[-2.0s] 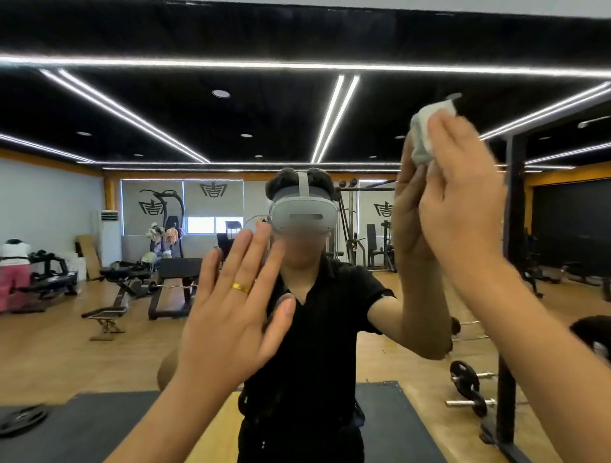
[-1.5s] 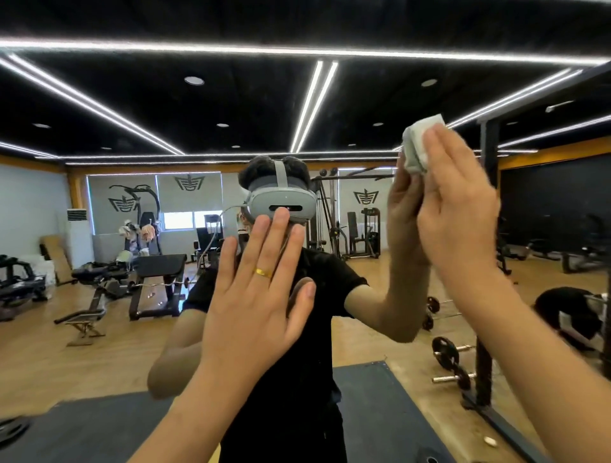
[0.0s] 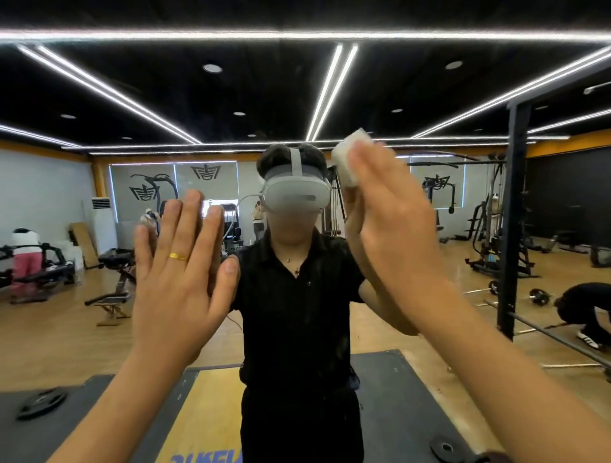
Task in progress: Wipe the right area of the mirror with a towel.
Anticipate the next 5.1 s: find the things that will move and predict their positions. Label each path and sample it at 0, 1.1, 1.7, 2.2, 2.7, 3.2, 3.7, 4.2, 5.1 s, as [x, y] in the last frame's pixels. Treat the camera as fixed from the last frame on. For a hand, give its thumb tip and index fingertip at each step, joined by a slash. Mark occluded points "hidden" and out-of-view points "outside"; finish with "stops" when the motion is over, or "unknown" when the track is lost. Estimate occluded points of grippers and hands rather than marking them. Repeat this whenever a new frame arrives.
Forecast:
small white folded towel: [350, 156] [336, 166] [312, 128] [301, 144] [276, 139] [256, 143] [236, 191] [249, 155] [139, 178]
left hand: [226, 255]/[204, 204] [225, 255]/[206, 205] [173, 261]/[159, 209] [173, 260]/[159, 210] [174, 260]/[156, 210] [171, 257]/[157, 209] [172, 260]/[157, 209] [77, 244]/[59, 189] [70, 245]/[54, 192]
right hand: [375, 196]/[362, 150] [348, 209]/[336, 165] [322, 165]/[319, 121] [307, 181]/[303, 138] [276, 175]/[281, 133] [274, 188]/[257, 144] [268, 236]/[236, 193] [270, 190]/[257, 145] [182, 213]/[144, 177]

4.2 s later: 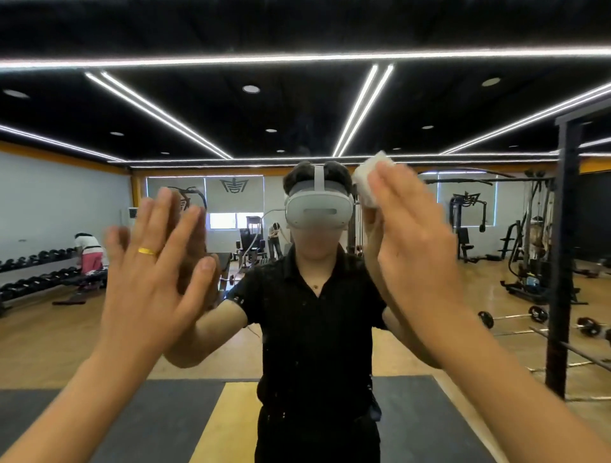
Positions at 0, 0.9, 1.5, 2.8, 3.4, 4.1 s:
small white folded towel: [370, 177] [262, 197] [301, 142] [243, 199] [206, 188] [181, 212]
left hand: [204, 257]/[189, 206] [198, 258]/[186, 208] [198, 258]/[189, 208] [187, 261]/[173, 204] [125, 255]/[108, 201] [128, 256]/[107, 201]
right hand: [388, 211]/[381, 168] [297, 231]/[270, 196] [305, 169]/[304, 130] [261, 245]/[246, 199] [237, 224]/[208, 183] [202, 261]/[177, 218]

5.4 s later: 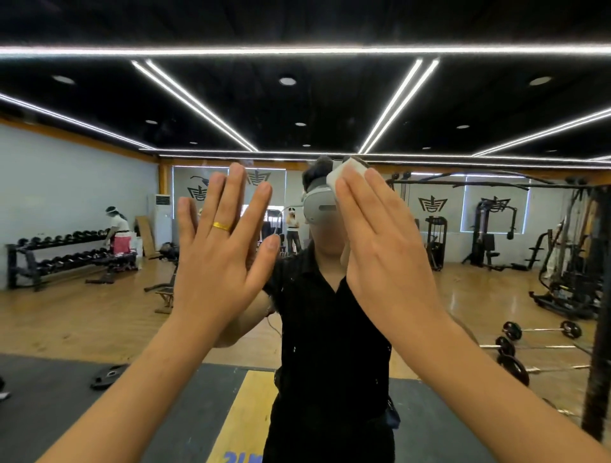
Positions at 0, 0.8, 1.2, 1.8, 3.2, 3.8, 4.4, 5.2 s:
small white folded towel: [345, 175] [380, 137] [286, 202] [268, 186] [241, 199] [222, 206] [245, 223] [186, 166]
left hand: [269, 233]/[257, 181] [173, 252]/[173, 202] [174, 251]/[172, 204] [173, 253]/[170, 204] [172, 251]/[171, 202] [172, 253]/[168, 204] [93, 241]/[82, 183] [52, 234]/[44, 185]
right hand: [360, 239]/[350, 175] [376, 172]/[394, 128] [298, 233]/[296, 198] [288, 219]/[276, 181] [250, 234]/[249, 197] [243, 255]/[222, 211] [248, 261]/[250, 221] [199, 215]/[186, 176]

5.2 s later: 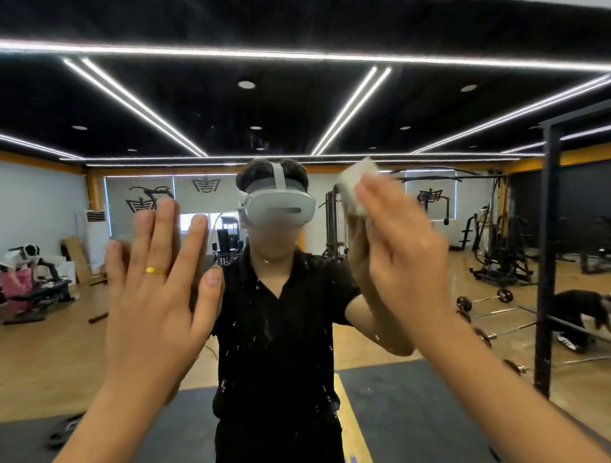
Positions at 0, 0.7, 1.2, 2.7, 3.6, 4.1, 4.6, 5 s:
small white folded towel: [356, 183] [264, 240] [255, 240] [230, 222] [200, 198] [182, 195] [169, 216] [168, 177]
left hand: [207, 270]/[190, 214] [207, 268]/[188, 213] [207, 267]/[189, 214] [139, 272]/[131, 212] [82, 265]/[70, 208] stops
right hand: [370, 231]/[360, 193] [313, 264]/[278, 232] [301, 270]/[265, 235] [258, 272]/[228, 230] [216, 236]/[204, 195] [206, 224]/[182, 182] [197, 256]/[157, 214] [181, 217]/[170, 172]

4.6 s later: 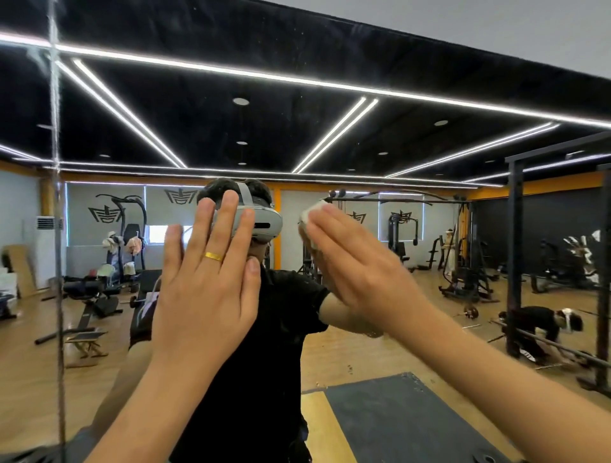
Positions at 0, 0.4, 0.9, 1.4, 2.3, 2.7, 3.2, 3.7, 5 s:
small white folded towel: [313, 218] [327, 183] [347, 200] [319, 243] [313, 219] [296, 181] [322, 147] [295, 145] [248, 161]
left hand: [246, 257]/[237, 205] [248, 257]/[239, 204] [247, 257]/[238, 205] [245, 259]/[237, 205] [191, 254]/[172, 196] [194, 252]/[172, 196] [196, 251]/[174, 195] [196, 251]/[174, 194] [163, 267]/[139, 204]
right hand: [327, 255]/[313, 214] [332, 218]/[330, 179] [346, 231]/[351, 193] [319, 286]/[317, 246] [295, 264]/[306, 215] [309, 218]/[307, 168] [330, 168]/[332, 131] [303, 171]/[302, 131] [255, 201]/[243, 153]

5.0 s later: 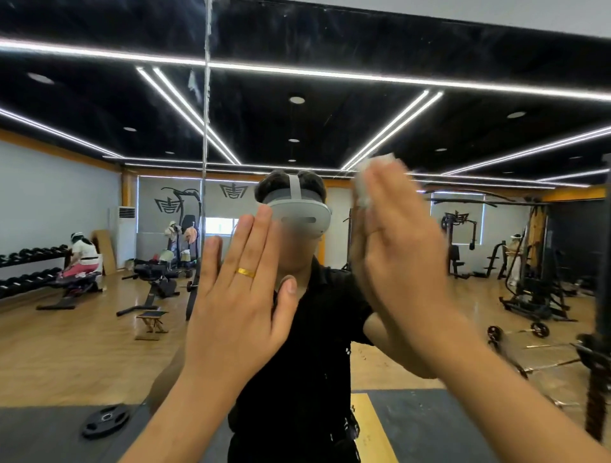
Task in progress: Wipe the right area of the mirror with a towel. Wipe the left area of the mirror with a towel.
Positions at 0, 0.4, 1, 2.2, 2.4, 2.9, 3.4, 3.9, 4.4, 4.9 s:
small white folded towel: [368, 177] [384, 144] [316, 184] [306, 211] [282, 207] [295, 228] [281, 223] [271, 231] [261, 243] [252, 217]
left hand: [284, 277]/[268, 218] [284, 276]/[268, 218] [284, 274]/[268, 216] [301, 246]/[297, 198] [289, 231]/[265, 189] [304, 242]/[280, 197] [268, 249]/[264, 199] [263, 250]/[279, 215] [280, 247]/[280, 211] [262, 226]/[252, 186]
right hand: [370, 216]/[365, 169] [390, 169]/[390, 128] [323, 221]/[319, 182] [422, 312]/[430, 259] [422, 312]/[430, 260] [425, 313]/[430, 261] [428, 315]/[432, 262] [428, 316]/[430, 264] stops

